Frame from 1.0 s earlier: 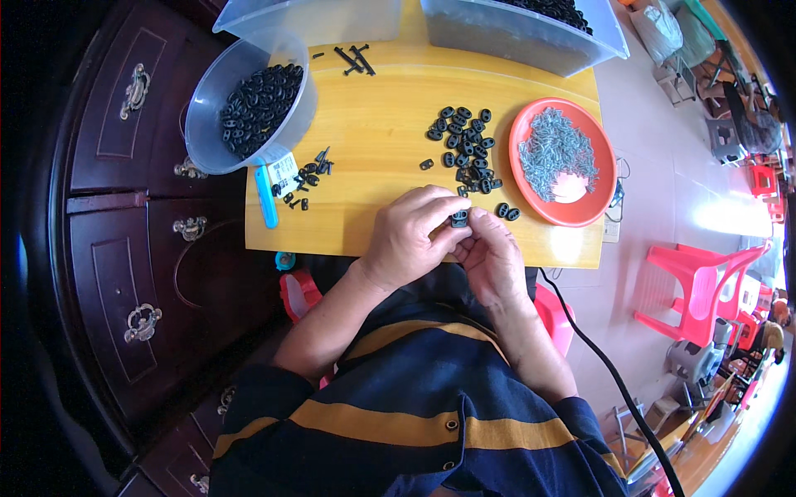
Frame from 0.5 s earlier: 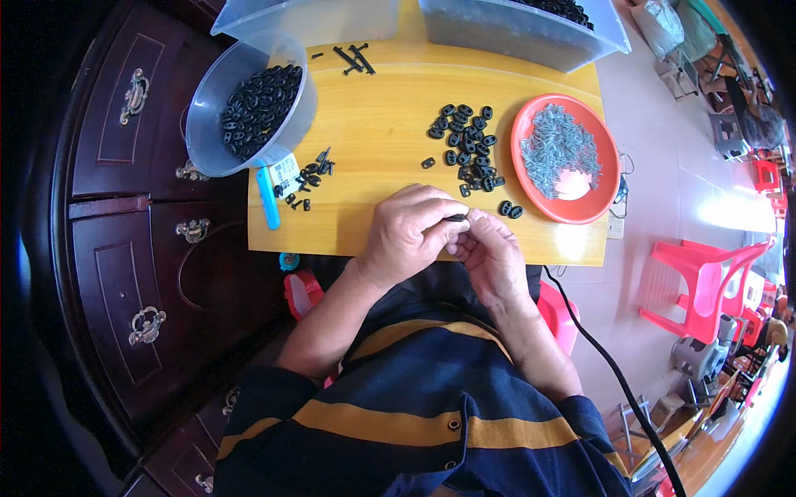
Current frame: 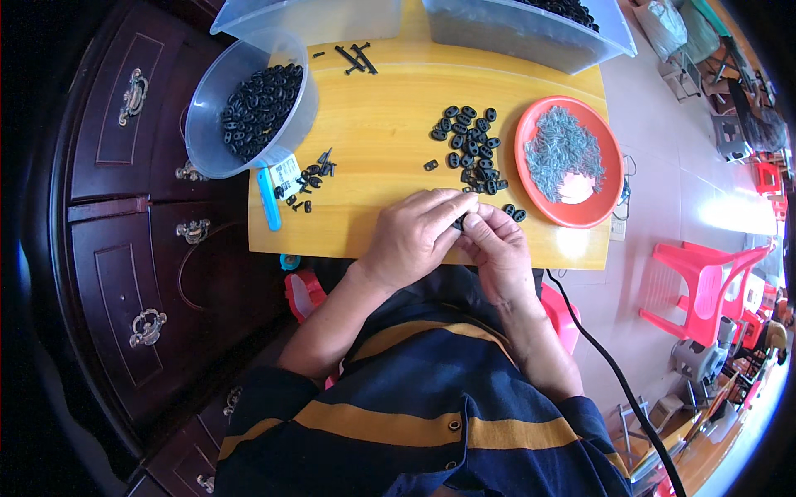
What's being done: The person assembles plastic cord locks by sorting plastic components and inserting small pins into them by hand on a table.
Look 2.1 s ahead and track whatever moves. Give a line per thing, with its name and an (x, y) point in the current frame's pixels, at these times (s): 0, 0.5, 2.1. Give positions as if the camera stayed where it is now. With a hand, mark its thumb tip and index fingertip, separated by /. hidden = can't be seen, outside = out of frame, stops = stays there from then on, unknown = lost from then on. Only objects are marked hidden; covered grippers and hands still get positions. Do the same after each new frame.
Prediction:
right hand: (472, 216)/(461, 209) (470, 216)/(473, 210) (472, 217)/(480, 215)

